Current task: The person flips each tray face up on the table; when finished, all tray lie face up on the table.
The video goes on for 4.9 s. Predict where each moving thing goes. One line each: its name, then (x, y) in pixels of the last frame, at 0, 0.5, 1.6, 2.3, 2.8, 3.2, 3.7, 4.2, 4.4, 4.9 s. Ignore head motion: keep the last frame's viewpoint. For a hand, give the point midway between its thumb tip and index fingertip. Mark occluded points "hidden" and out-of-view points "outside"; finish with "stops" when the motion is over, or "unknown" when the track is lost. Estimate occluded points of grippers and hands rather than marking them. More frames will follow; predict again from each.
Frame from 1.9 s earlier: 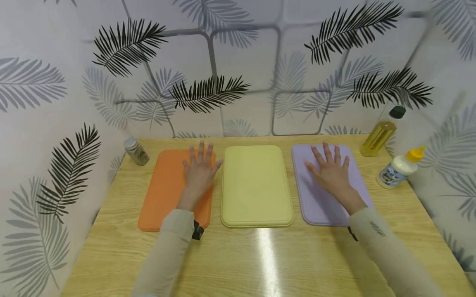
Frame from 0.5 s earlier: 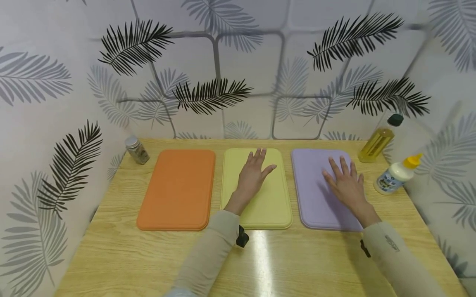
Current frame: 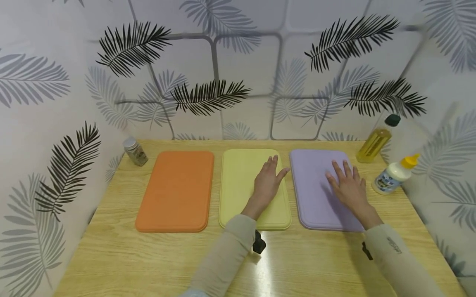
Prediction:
purple plastic tray: (328, 189) (328, 189) (328, 189) (328, 189) (332, 190) (335, 187) (335, 185) (336, 183) (336, 182) (339, 181)
left hand: (280, 161) (293, 169) (301, 193) (300, 195) (301, 194) (300, 194) (300, 192) (301, 193) stops
right hand: (325, 166) (329, 169) (334, 178) (337, 178) (348, 175) (354, 170) (352, 165) (352, 164) (352, 162) (353, 159)

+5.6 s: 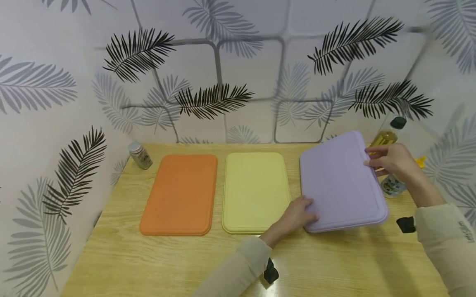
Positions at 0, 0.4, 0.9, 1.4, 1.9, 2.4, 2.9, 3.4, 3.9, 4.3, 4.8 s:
purple plastic tray: (341, 181) (342, 180) (340, 176) (340, 174) (336, 173) (332, 170) (328, 170) (325, 172) (325, 175) (324, 176) (323, 180)
left hand: (310, 203) (311, 207) (317, 211) (320, 210) (328, 205) (328, 192) (329, 185) (325, 186) (320, 184) (315, 186) (305, 184)
right hand: (356, 156) (354, 154) (348, 148) (345, 144) (335, 140) (325, 140) (319, 141) (313, 142) (307, 143) (303, 145) (328, 162)

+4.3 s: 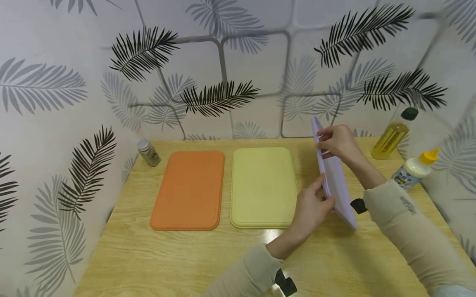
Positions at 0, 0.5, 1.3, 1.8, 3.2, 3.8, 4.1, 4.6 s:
purple plastic tray: (333, 172) (332, 175) (336, 178) (340, 183) (346, 193) (349, 191) stops
left hand: (324, 182) (314, 180) (313, 180) (311, 177) (305, 188) stops
right hand: (311, 141) (337, 157) (351, 187) (356, 191) (371, 191) (375, 186) stops

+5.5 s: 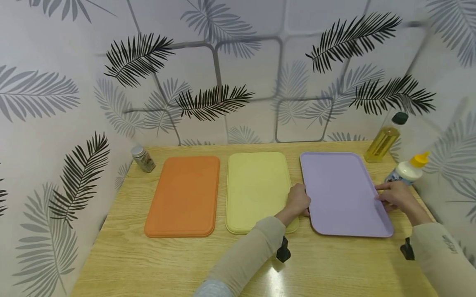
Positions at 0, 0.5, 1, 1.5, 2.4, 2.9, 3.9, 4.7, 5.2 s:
left hand: (300, 190) (300, 191) (280, 177) (243, 179) (239, 187) (238, 189) (238, 188) (243, 210) (245, 218)
right hand: (366, 190) (366, 190) (365, 182) (328, 178) (284, 185) (283, 186) (287, 180) (287, 177) (288, 173)

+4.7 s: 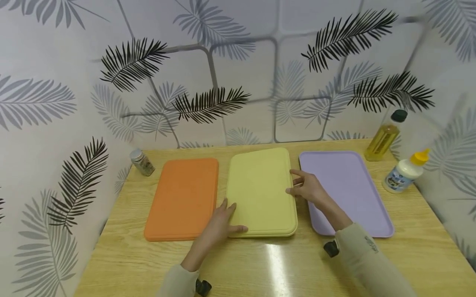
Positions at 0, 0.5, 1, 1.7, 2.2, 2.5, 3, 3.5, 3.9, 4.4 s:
yellow plastic tray: (261, 191) (263, 189) (264, 187) (262, 182) (262, 180) (262, 178) (263, 174) stops
left hand: (242, 211) (244, 219) (245, 216) (245, 215) (248, 215) (252, 215) (257, 213) (257, 202) (256, 193) (255, 187)
right hand: (286, 177) (287, 173) (286, 170) (283, 160) (279, 155) (274, 150) (267, 145) (261, 142) stops

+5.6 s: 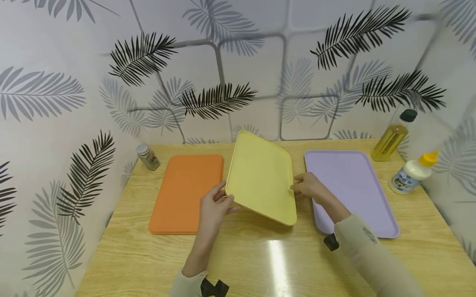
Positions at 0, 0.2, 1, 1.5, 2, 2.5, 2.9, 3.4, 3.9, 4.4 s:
yellow plastic tray: (263, 177) (262, 180) (263, 189) stops
left hand: (232, 186) (230, 188) (230, 181) (233, 179) (233, 179) (235, 178) (235, 178) (235, 178) (234, 177) (201, 171)
right hand: (290, 180) (289, 181) (293, 184) (297, 185) (294, 179) (294, 179) (295, 181) (296, 181) (295, 179) (281, 172)

